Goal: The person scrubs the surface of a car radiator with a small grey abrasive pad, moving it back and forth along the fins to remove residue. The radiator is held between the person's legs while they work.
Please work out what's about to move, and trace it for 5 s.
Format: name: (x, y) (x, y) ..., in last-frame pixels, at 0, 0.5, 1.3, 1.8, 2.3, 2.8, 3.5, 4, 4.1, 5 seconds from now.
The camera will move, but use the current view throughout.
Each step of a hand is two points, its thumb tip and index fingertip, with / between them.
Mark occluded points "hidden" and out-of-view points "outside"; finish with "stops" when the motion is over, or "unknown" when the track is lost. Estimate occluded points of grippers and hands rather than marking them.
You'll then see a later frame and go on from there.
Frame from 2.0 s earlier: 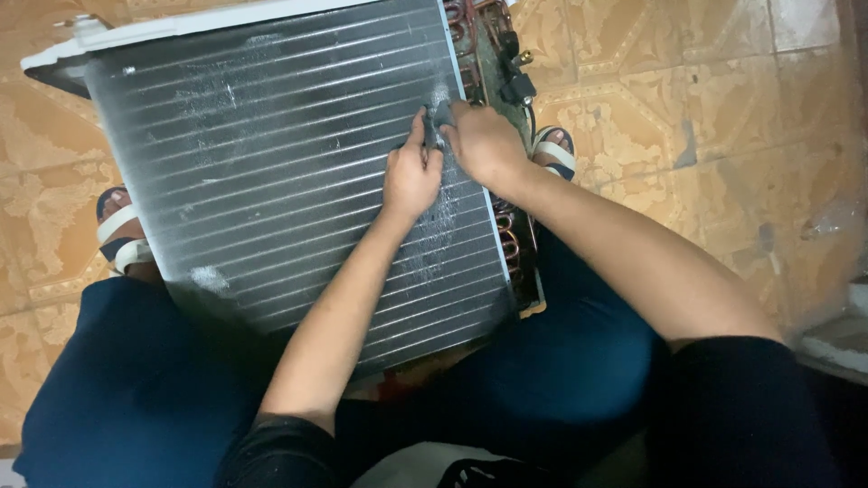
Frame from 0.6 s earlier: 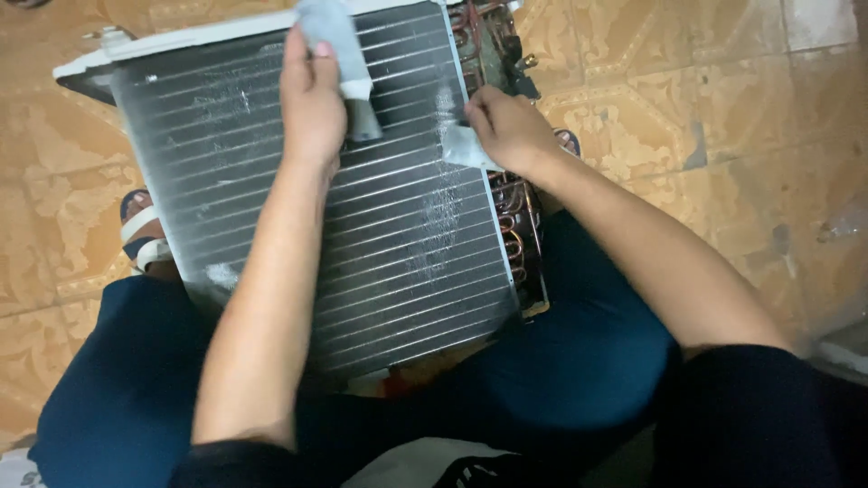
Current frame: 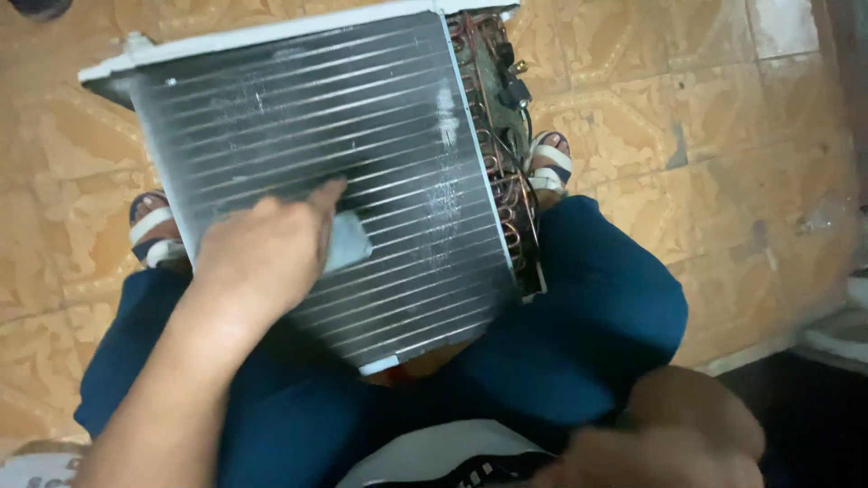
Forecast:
flat grey metal scraper: (342, 244) (321, 269) (310, 276) (323, 279) (337, 272) (334, 272) (339, 254) (393, 208) (407, 192) (429, 164)
flat grey metal scraper: hidden hidden hidden hidden (469, 311) (498, 152) (504, 144) (486, 142) (482, 145) (465, 140)
left hand: (318, 226)/(335, 183) (289, 252)/(311, 210) (281, 251)/(298, 225) (290, 261)/(316, 228) (315, 251)/(333, 240) (363, 257)/(339, 245) (356, 240)/(332, 240) (404, 205)/(395, 206) (420, 167)/(412, 165) (432, 166)/(428, 160)
right hand: (493, 462)/(452, 430) outside/(256, 446) (356, 215)/(336, 195) (350, 416)/(290, 390) (466, 287)/(442, 292) (511, 178)/(516, 160) (501, 170)/(514, 150) (502, 166)/(490, 133) (507, 163)/(492, 140) (476, 154)/(475, 134)

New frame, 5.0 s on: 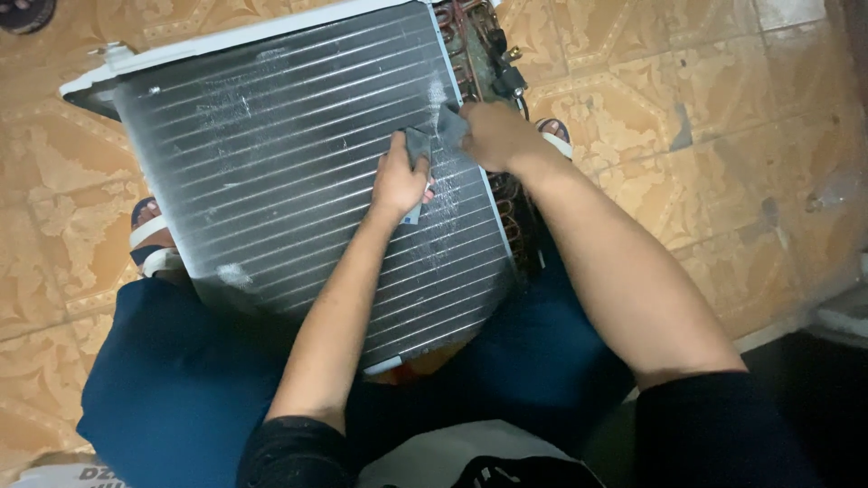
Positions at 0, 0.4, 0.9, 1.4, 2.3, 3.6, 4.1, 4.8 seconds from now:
flat grey metal scraper: (453, 129) (444, 134) (441, 134) (439, 135) (474, 125) (456, 130) (451, 136) (450, 137)
right hand: (465, 143)/(464, 121) (456, 145)/(453, 129) (458, 149)/(454, 134) (456, 149)/(448, 123) (501, 136)/(483, 122) (472, 140)/(466, 124) (469, 144)/(463, 131) (466, 145)/(458, 131)

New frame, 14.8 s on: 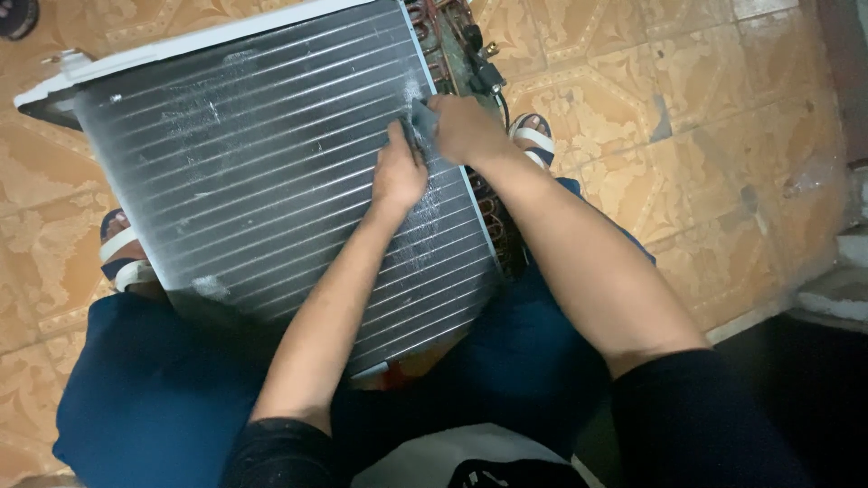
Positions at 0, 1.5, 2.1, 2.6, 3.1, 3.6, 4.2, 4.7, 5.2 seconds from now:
flat grey metal scraper: (425, 119) (424, 122) (421, 124) (424, 123) (423, 121) (424, 122) (433, 111) (440, 129) (431, 133)
right hand: (440, 127)/(431, 110) (445, 134)/(432, 118) (443, 137)/(428, 115) (448, 136)/(430, 110) (446, 137)/(429, 121) (447, 133)/(430, 119) (451, 122)/(440, 91) (455, 132)/(450, 117) (451, 138)/(447, 119)

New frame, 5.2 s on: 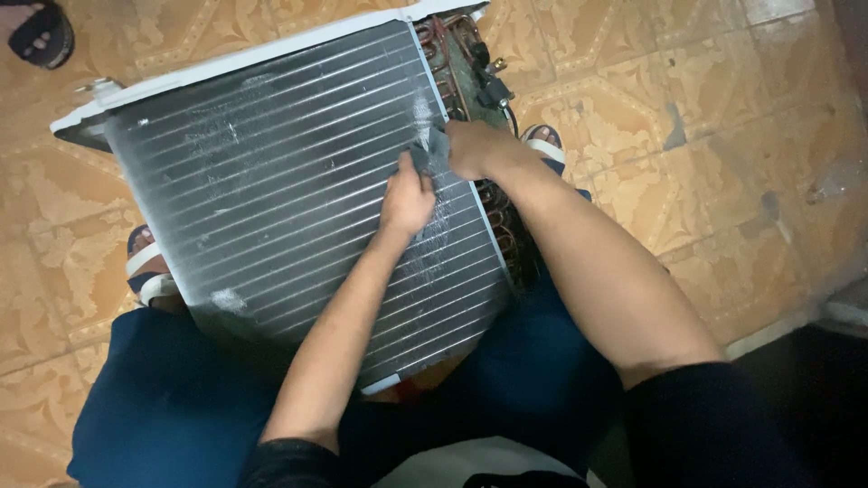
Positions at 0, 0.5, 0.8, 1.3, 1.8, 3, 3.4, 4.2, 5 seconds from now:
right hand: (458, 153)/(454, 134) (458, 153)/(450, 134) (454, 155)/(445, 135) (459, 154)/(448, 133) (460, 154)/(447, 136) stops

